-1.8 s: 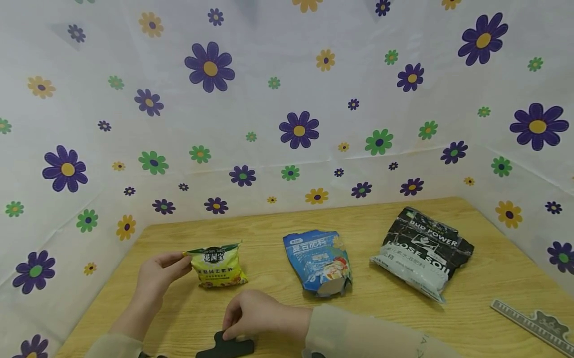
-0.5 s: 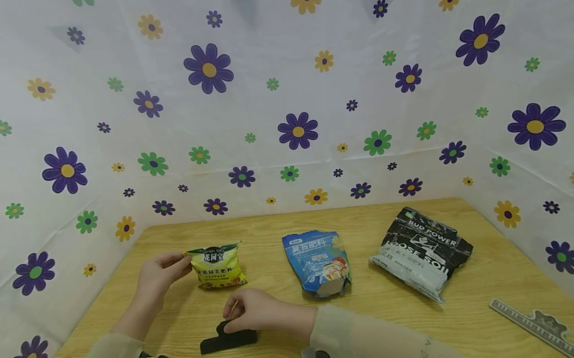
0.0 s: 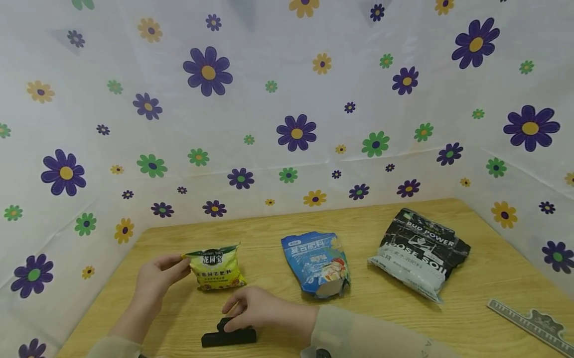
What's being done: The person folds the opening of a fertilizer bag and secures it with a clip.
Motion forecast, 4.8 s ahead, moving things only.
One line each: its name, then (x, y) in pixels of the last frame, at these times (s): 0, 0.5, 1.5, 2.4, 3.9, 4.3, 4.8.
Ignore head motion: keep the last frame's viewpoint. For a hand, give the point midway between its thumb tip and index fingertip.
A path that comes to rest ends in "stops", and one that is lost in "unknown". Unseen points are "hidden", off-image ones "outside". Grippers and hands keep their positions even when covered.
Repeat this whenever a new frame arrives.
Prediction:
black clip: (228, 335) (228, 331) (230, 313) (232, 296) (226, 281) (226, 276) (226, 271)
right hand: (221, 312) (221, 310) (222, 291) (223, 277) (216, 262) (217, 258) (218, 253)

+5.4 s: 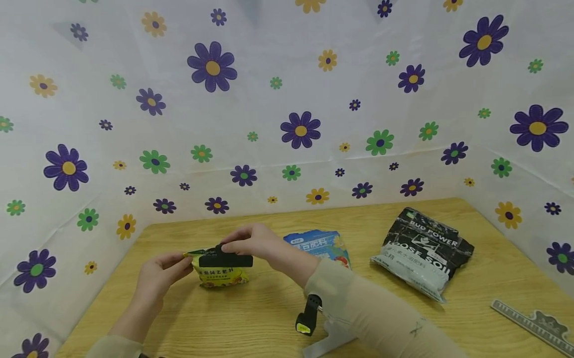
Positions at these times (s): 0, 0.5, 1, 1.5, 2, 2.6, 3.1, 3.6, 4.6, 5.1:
black clip: (225, 259) (224, 254) (221, 248) (221, 244) (222, 243) (219, 243) (219, 242) (219, 244) (215, 249) (214, 250)
right hand: (218, 242) (215, 238) (215, 233) (214, 230) (216, 230) (215, 230) (215, 229) (214, 232) (210, 238) (207, 239)

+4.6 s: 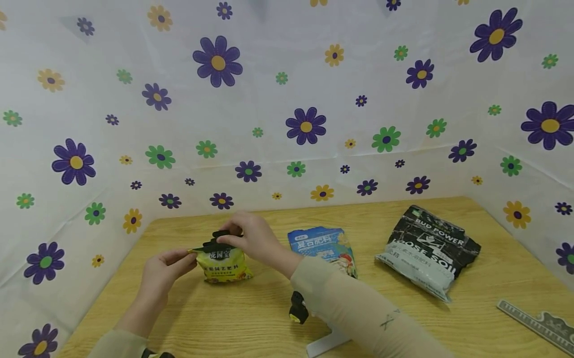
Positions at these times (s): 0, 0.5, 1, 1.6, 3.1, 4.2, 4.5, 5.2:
right hand: (215, 233) (212, 235) (214, 232) (211, 234) (211, 238) (225, 241) (229, 242) (233, 245)

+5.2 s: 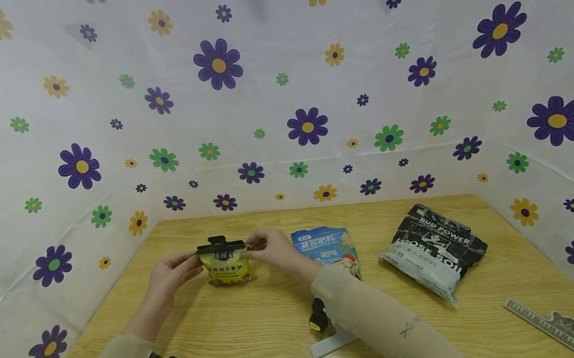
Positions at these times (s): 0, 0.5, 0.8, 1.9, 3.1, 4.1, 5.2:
black clip: (220, 246) (220, 246) (220, 246) (221, 243) (232, 240) (236, 241) (237, 242)
left hand: (200, 250) (202, 252) (201, 253) (201, 253) (208, 254) stops
right hand: (236, 246) (238, 247) (239, 248) (238, 251) (244, 248) (246, 249) (251, 247)

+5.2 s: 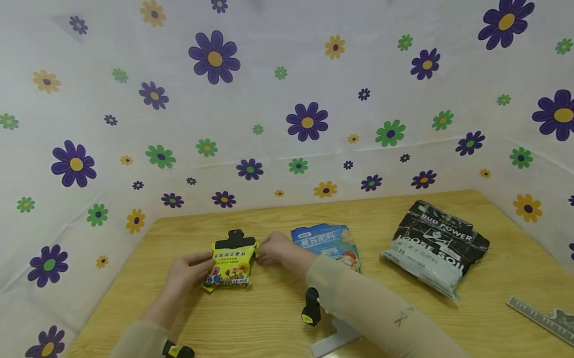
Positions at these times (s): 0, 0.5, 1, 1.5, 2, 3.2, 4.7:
left hand: (211, 250) (207, 252) (200, 249) (202, 246) (208, 242) (236, 234) (267, 231)
right hand: (250, 245) (255, 243) (255, 240) (259, 238) (263, 237) (280, 231) (305, 224)

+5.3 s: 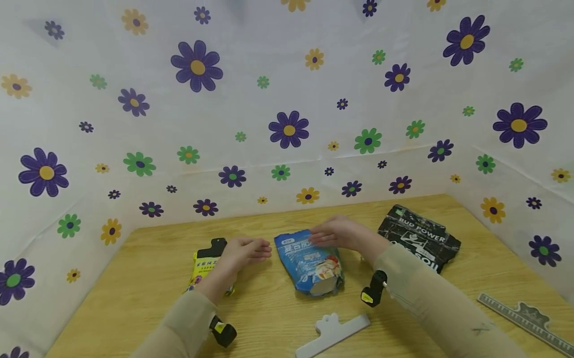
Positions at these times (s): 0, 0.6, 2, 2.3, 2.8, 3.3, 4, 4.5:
left hand: (259, 239) (267, 240) (266, 246) (266, 247) (268, 246) (270, 247) stops
right hand: (302, 228) (311, 228) (325, 231) (325, 234) (323, 235) stops

